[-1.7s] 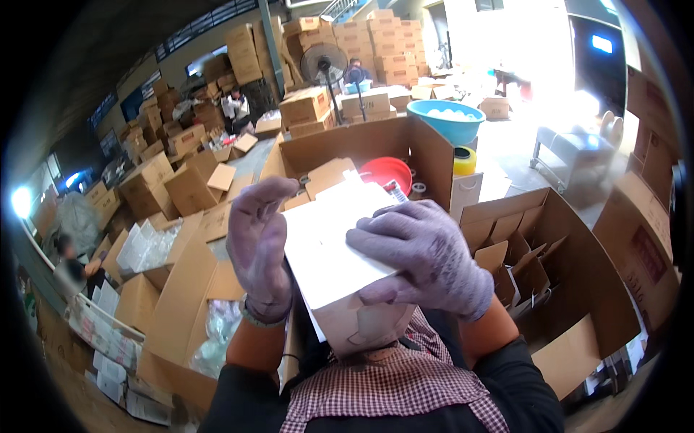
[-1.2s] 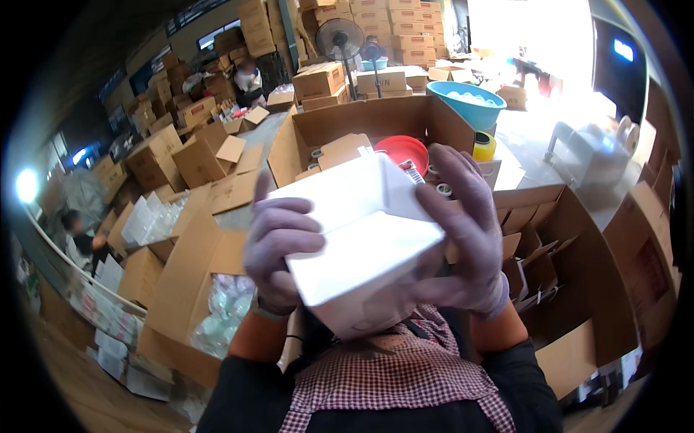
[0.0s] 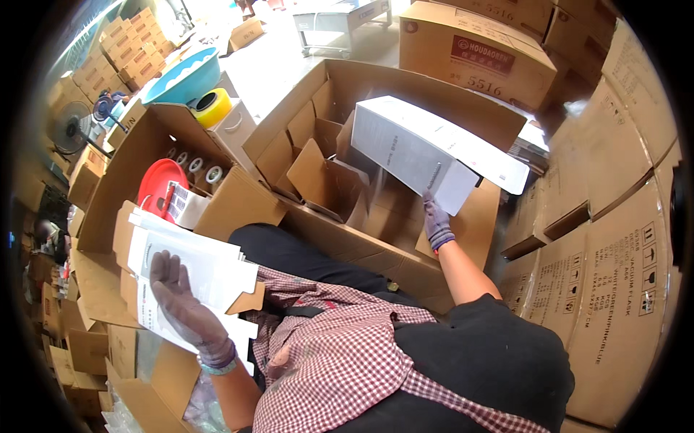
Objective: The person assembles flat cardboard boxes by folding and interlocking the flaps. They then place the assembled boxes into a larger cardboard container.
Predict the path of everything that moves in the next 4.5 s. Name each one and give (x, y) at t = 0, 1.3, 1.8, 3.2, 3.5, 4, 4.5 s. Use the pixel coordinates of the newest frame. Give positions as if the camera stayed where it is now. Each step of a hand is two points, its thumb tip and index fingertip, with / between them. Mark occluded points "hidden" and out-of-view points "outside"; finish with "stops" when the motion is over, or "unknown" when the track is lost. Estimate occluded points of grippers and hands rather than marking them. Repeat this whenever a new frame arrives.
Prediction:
white printed product box: (418, 154) (522, 216) (485, 176) (387, 166) stops
white printed product box: (195, 279) (195, 279) (195, 279) (162, 304) outside (134, 380) (154, 334)
left hand: (151, 289)/(157, 256) (178, 255)/(186, 235) (161, 264)/(166, 245) (182, 383)/(165, 366) unknown
right hand: (425, 188)/(426, 183) (503, 252)/(493, 241) (470, 219)/(472, 215) (221, 267)/(196, 273) unknown

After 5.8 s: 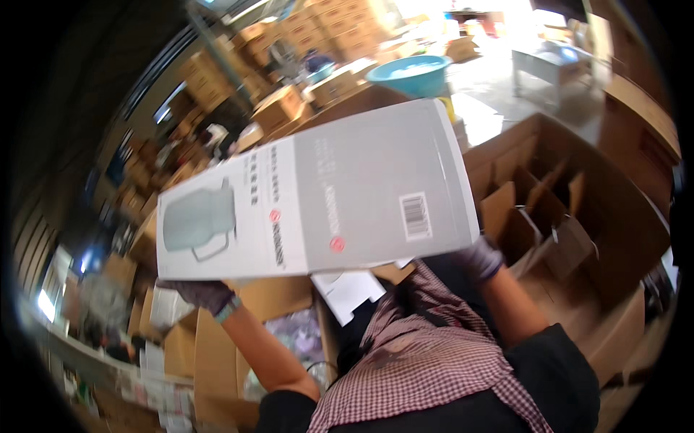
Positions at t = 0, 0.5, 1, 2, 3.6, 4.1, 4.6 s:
white printed product box: (314, 200) (586, 233) (565, 247) (562, 235) stops
white printed product box: (352, 287) (352, 287) (346, 238) (276, 332) (202, 275) (298, 207) (561, 236)
left hand: (171, 270)/(167, 253) (394, 244)/(389, 222) (326, 299)/(326, 265) (204, 304)/(127, 277) (292, 308)/(305, 247) (197, 247)/(190, 232) (419, 234)/(423, 218)
right hand: (423, 235)/(418, 207) (620, 290)/(622, 276) (549, 272)/(552, 266) (441, 370)/(349, 320) (368, 318)/(336, 235) (474, 213)/(465, 190) (605, 291)/(609, 272)

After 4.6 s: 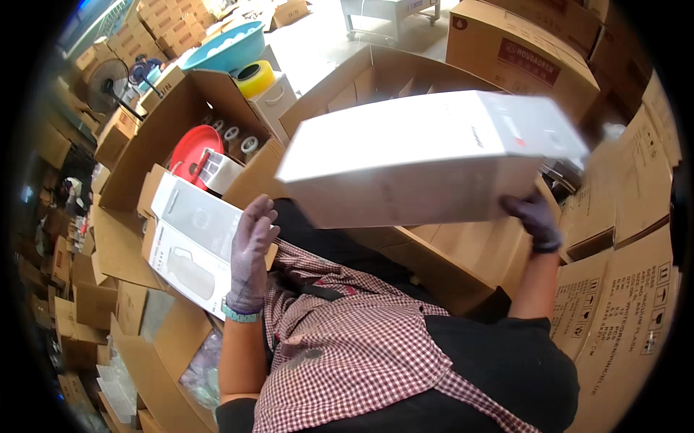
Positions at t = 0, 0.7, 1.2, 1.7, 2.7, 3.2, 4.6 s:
white printed product box: (423, 160) (446, 174) (402, 197) stops
white printed product box: (195, 240) (195, 240) (195, 240) (200, 252) (90, 314) (98, 362) (141, 315)
left hand: (257, 218)/(260, 197) (415, 197)/(415, 217) (393, 221)/(388, 216) (217, 322)/(215, 299) unknown
right hand: (499, 198)/(496, 178) (478, 161)/(483, 159) (401, 221)/(404, 220) (258, 307)/(230, 277) (278, 378)/(92, 168) (141, 412)/(85, 232) (158, 297)/(95, 214)

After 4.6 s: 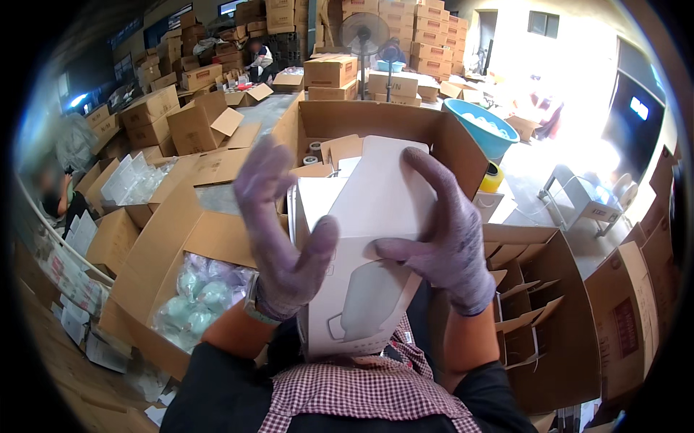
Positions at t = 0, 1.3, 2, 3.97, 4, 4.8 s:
white printed product box: (363, 254) (334, 212) (575, 389) (531, 376) stops
white printed product box: (325, 301) (325, 301) (325, 301) (467, 367) (475, 366) (360, 297)
left hand: (339, 224)/(284, 148) (159, 162)/(167, 135) (377, 301)/(387, 276) (279, 425)/(384, 286) (258, 410)/(375, 296) (316, 184)/(323, 116)
right hand: (370, 254)/(410, 152) (456, 272)/(456, 248) (566, 420)/(570, 419) (598, 321)/(576, 221) (593, 317)/(573, 223) (373, 349)/(404, 253)

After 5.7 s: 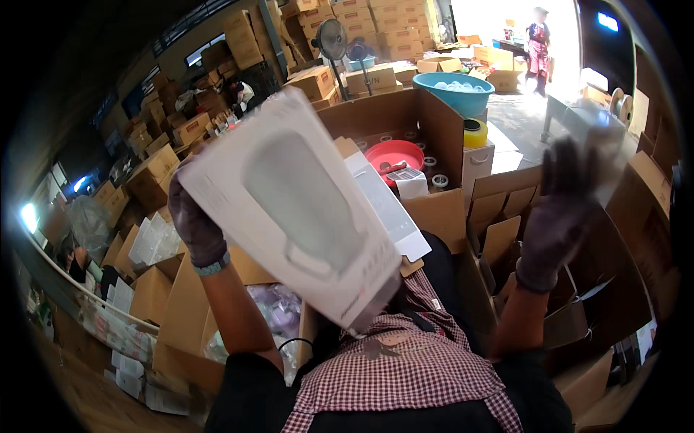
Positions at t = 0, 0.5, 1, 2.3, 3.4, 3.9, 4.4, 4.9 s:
white printed product box: (295, 211) (482, 188) (589, 347) hidden hidden hidden hidden hidden
white printed product box: (388, 211) (388, 211) (388, 211) (327, 238) (379, 239) (361, 240) (323, 222) (495, 222)
left hand: (190, 188)/(200, 166) (350, 186)/(362, 172) (431, 230)/(437, 222) (257, 250)/(258, 239) (348, 202)/(337, 171) (294, 199)/(305, 181) (206, 209)/(221, 183) (342, 190)/(351, 177)
right hand: (597, 210)/(584, 153) (493, 278)/(497, 245) (591, 373)/(598, 371) (413, 269)/(405, 223) (402, 267)/(440, 133) (385, 293)/(382, 225) (572, 240)/(586, 152) (514, 264)/(514, 246)

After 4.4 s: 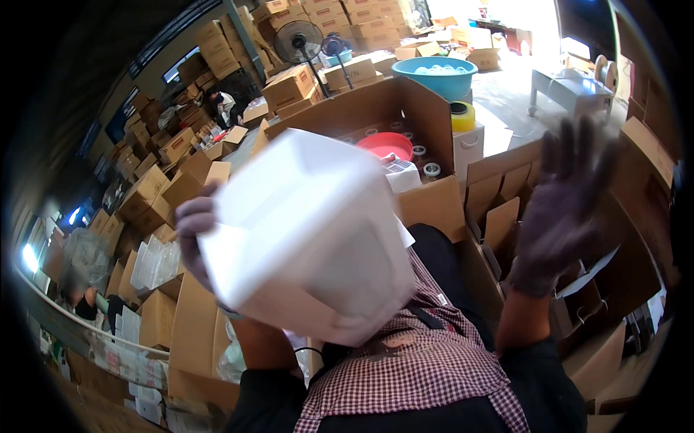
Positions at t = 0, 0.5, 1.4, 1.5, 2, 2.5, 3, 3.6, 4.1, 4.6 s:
white printed product box: (309, 238) (492, 210) (593, 318) (586, 324) (558, 335) hidden hidden hidden hidden hidden
white printed product box: (375, 222) (375, 222) (375, 222) (375, 222) (346, 224) (330, 202) (268, 280) (295, 295) (306, 278) (323, 246)
left hand: (188, 239)/(199, 211) (328, 196)/(337, 180) (443, 247)/(450, 244) (430, 241)/(440, 241) (314, 260)/(324, 230) (281, 244)/(284, 231) (188, 248)/(162, 215) (203, 347)/(259, 273) (326, 185)/(322, 139) (275, 221)/(310, 212)
right hand: (583, 235)/(589, 132) (518, 253)/(516, 233) (613, 334)/(617, 321) (601, 337)/(606, 322) (557, 351)/(556, 348) (491, 221)/(483, 190) (425, 283)/(392, 219) (490, 159)/(446, 116) (367, 290)/(379, 175) (374, 306)/(363, 208)

